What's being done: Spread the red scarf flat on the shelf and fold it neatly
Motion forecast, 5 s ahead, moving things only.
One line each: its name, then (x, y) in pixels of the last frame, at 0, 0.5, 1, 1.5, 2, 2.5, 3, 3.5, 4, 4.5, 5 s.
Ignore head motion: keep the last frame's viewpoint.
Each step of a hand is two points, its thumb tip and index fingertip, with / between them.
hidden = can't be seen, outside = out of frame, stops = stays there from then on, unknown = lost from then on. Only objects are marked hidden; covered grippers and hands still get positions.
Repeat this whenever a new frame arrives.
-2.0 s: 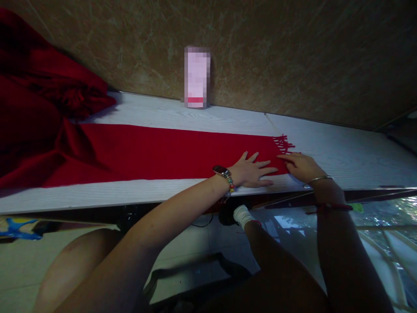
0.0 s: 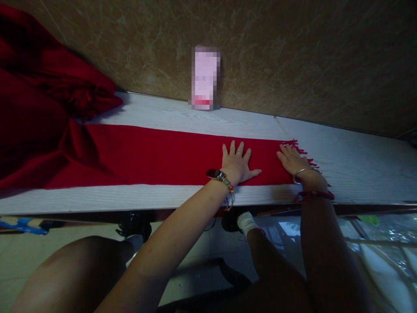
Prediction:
left hand: (262, 172)/(249, 149) (255, 162)/(245, 146) (270, 186)/(269, 172) (266, 180)/(269, 176) (266, 178)/(268, 177) (271, 183)/(271, 176) (267, 176)/(269, 177) (268, 179)/(272, 181) (268, 180)/(274, 182) (274, 185)/(273, 184) (277, 179)/(268, 177)
right hand: (273, 151)/(273, 145) (266, 150)/(266, 143) (289, 177)/(280, 173) (297, 180)/(285, 176) (290, 182)/(281, 175) (295, 177)/(287, 175) (298, 176)/(290, 176) (302, 176)/(293, 176) (303, 179)/(294, 180) (305, 182)/(290, 180) (300, 180)/(285, 175)

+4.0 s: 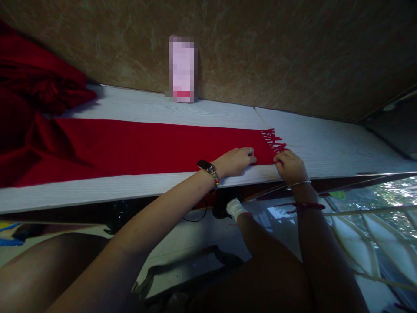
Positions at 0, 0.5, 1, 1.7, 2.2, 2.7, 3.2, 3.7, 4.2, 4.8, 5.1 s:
left hand: (247, 164)/(253, 165) (252, 167)/(252, 167) (254, 162)/(248, 162) (254, 162)/(248, 161) (243, 152)/(241, 150) (242, 155)/(240, 145) (243, 157)/(238, 143) (242, 154)/(229, 136) (225, 146)/(215, 132) (222, 146)/(211, 130) unknown
right hand: (278, 161)/(271, 163) (279, 164)/(267, 163) (275, 162)/(264, 159) (266, 156)/(254, 149) (263, 152)/(253, 144) (256, 149)/(245, 143) (245, 140)/(242, 134) (244, 136)/(246, 131) (245, 137)/(246, 131) (232, 134)/(229, 126) (239, 137)/(237, 131)

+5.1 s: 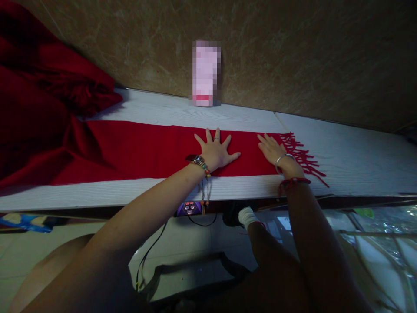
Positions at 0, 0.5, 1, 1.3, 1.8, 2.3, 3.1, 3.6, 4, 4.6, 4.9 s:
right hand: (258, 144)/(256, 137) (286, 155)/(280, 148) (296, 170)/(284, 169) (297, 167)/(289, 168) (296, 165)/(288, 164) (291, 167)/(287, 171) (294, 174)/(286, 176) (273, 169)/(264, 165) (291, 174)/(285, 167) (276, 167)/(270, 156) (295, 165)/(294, 155)

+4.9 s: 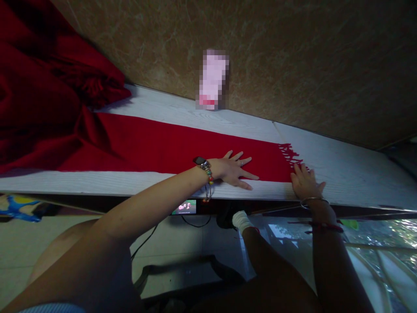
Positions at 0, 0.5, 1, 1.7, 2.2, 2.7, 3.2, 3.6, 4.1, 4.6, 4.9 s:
right hand: (290, 171)/(289, 162) (270, 164)/(268, 156) (279, 167)/(277, 160) (278, 183)/(266, 175) (284, 181)/(270, 175) (283, 177)/(271, 172) (283, 173)/(276, 173) (284, 173)/(278, 176) (293, 176)/(287, 180) (292, 182)/(279, 179) (289, 180)/(274, 169)

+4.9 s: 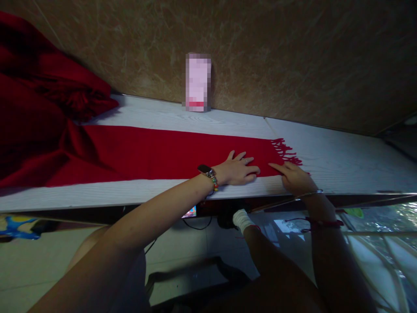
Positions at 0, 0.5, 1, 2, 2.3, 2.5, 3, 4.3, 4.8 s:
left hand: (255, 178)/(256, 175) (255, 180)/(257, 175) (255, 183)/(257, 176) (251, 180)/(255, 173) (250, 173)/(252, 175) (251, 170)/(253, 172) (249, 168)/(253, 171) (255, 167)/(254, 168) (248, 175)/(255, 178)
right hand: (283, 174)/(267, 165) (277, 167)/(264, 163) (265, 155)/(257, 147) (274, 169)/(267, 161) unknown

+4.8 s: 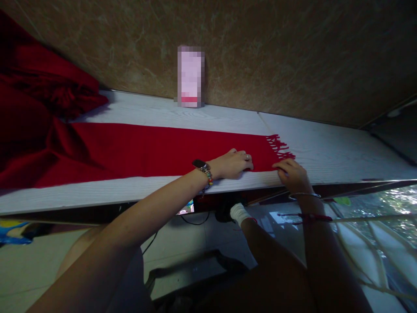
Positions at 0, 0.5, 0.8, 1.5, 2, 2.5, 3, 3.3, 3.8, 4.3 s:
left hand: (243, 169)/(250, 171) (247, 177)/(251, 170) (249, 179)/(252, 173) (247, 180)/(253, 170) (246, 181)/(253, 169) (248, 164)/(251, 160) (245, 166)/(247, 163) (244, 165)/(247, 161) (243, 165)/(242, 152) (242, 166)/(235, 144)
right hand: (279, 170)/(268, 169) (276, 170)/(263, 161) (276, 171)/(262, 164) (273, 169)/(266, 171) (268, 161)/(257, 156) (267, 163)/(255, 157) (262, 160)/(252, 151) (260, 156)/(251, 147) (254, 155)/(248, 148) (245, 144)/(246, 137)

